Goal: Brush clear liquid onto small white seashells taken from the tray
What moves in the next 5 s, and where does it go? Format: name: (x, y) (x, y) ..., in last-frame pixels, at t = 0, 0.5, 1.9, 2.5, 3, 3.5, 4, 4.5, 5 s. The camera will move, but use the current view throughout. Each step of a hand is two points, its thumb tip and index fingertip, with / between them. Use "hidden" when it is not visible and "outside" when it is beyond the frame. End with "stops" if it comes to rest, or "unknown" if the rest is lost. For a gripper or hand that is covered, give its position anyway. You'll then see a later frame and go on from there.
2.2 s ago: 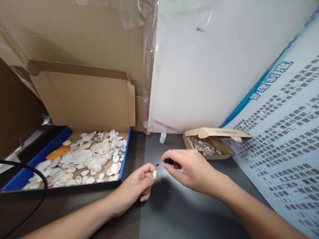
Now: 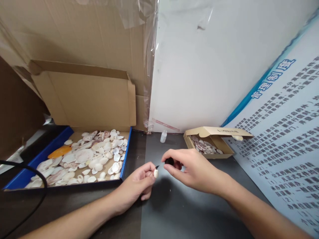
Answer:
small white seashell: (156, 173) (156, 173) (155, 172) (155, 172) (152, 164) stops
small brush with black cap handle: (166, 162) (166, 166) (167, 161) (167, 160) (168, 159) (168, 163) (170, 170) (170, 176) (169, 178)
left hand: (160, 173)/(154, 177) (160, 174)/(154, 176) (157, 172)/(153, 174) (158, 174)/(152, 175) (154, 167)/(150, 166) stops
right hand: (167, 169)/(164, 166) (166, 172)/(163, 169) (167, 167)/(164, 165) (167, 166)/(164, 160) (169, 163)/(167, 160) (171, 169)/(168, 165) (172, 176)/(172, 174) (173, 186)/(172, 179) (170, 188)/(169, 181)

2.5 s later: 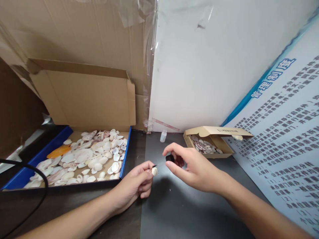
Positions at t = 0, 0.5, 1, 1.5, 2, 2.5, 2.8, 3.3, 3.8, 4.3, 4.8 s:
small white seashell: (155, 171) (151, 164) stops
small brush with black cap handle: (166, 159) (167, 158) (168, 163) (170, 170) (170, 175) (168, 177) (169, 177) (170, 173) (168, 176) (169, 176) (170, 172)
left hand: (158, 173)/(151, 174) (153, 167)/(149, 166) (153, 168)/(149, 168) stops
right hand: (167, 166)/(163, 160) (168, 163)/(166, 160) (170, 169)/(167, 165) (172, 176)/(172, 173) (173, 186)/(171, 179) (170, 188)/(169, 180) (170, 188)/(170, 180) (171, 183)/(171, 176) (169, 187)/(170, 179) (170, 186)/(170, 179) (171, 180)/(171, 175)

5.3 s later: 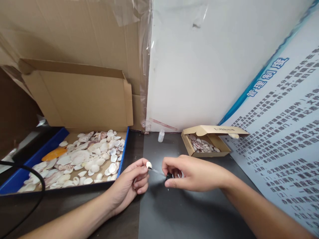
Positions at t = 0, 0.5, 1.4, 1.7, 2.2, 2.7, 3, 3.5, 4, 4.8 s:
small brush with black cap handle: (166, 175) (167, 175) (167, 174) (166, 173) (168, 173) (165, 181) (164, 185) (168, 183) stops
right hand: (167, 185)/(168, 178) (167, 186)/(167, 180) (168, 183)/(169, 178) (167, 183)/(167, 177) (168, 180)/(168, 177) (165, 189)/(166, 187) (165, 193)/(166, 190) (167, 190)/(169, 189) (168, 190)/(169, 190) (169, 187)/(169, 187)

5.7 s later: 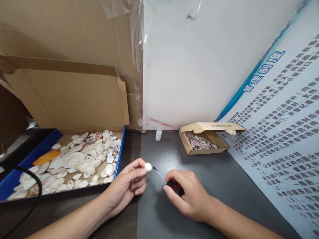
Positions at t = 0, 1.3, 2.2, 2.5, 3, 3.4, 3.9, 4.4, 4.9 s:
small white seashell: (148, 167) (148, 168) (149, 169) (149, 169) (148, 167) (149, 167) (149, 168) (149, 170) (152, 173)
left hand: (149, 169)/(142, 172) (149, 169)/(144, 173) (149, 170)/(144, 174) (149, 169)/(144, 173) (149, 169)/(147, 172) (151, 168)/(148, 171) (151, 169)/(148, 172) (152, 170)/(147, 175) (155, 174)/(150, 178)

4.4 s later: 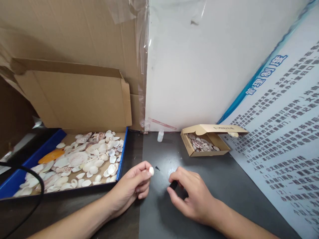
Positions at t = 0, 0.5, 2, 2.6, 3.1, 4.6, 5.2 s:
left hand: (154, 170)/(149, 175) (157, 175)/(152, 178) (157, 175)/(153, 178) (156, 174)/(154, 177) (157, 176)/(154, 180) stops
right hand: (171, 188)/(170, 187) (172, 187)/(168, 184) (172, 194)/(163, 187) (172, 191)/(164, 183) (174, 184)/(166, 175) (174, 189)/(165, 182) (173, 190)/(164, 184)

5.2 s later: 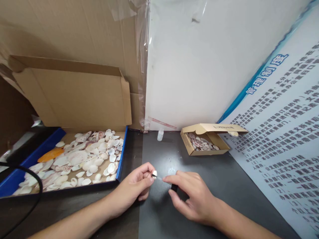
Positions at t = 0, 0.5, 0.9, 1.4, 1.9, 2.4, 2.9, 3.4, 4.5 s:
small brush with black cap handle: (170, 185) (171, 180) (172, 179) (170, 181) (171, 177) (170, 178) (170, 180) (169, 184) (172, 180)

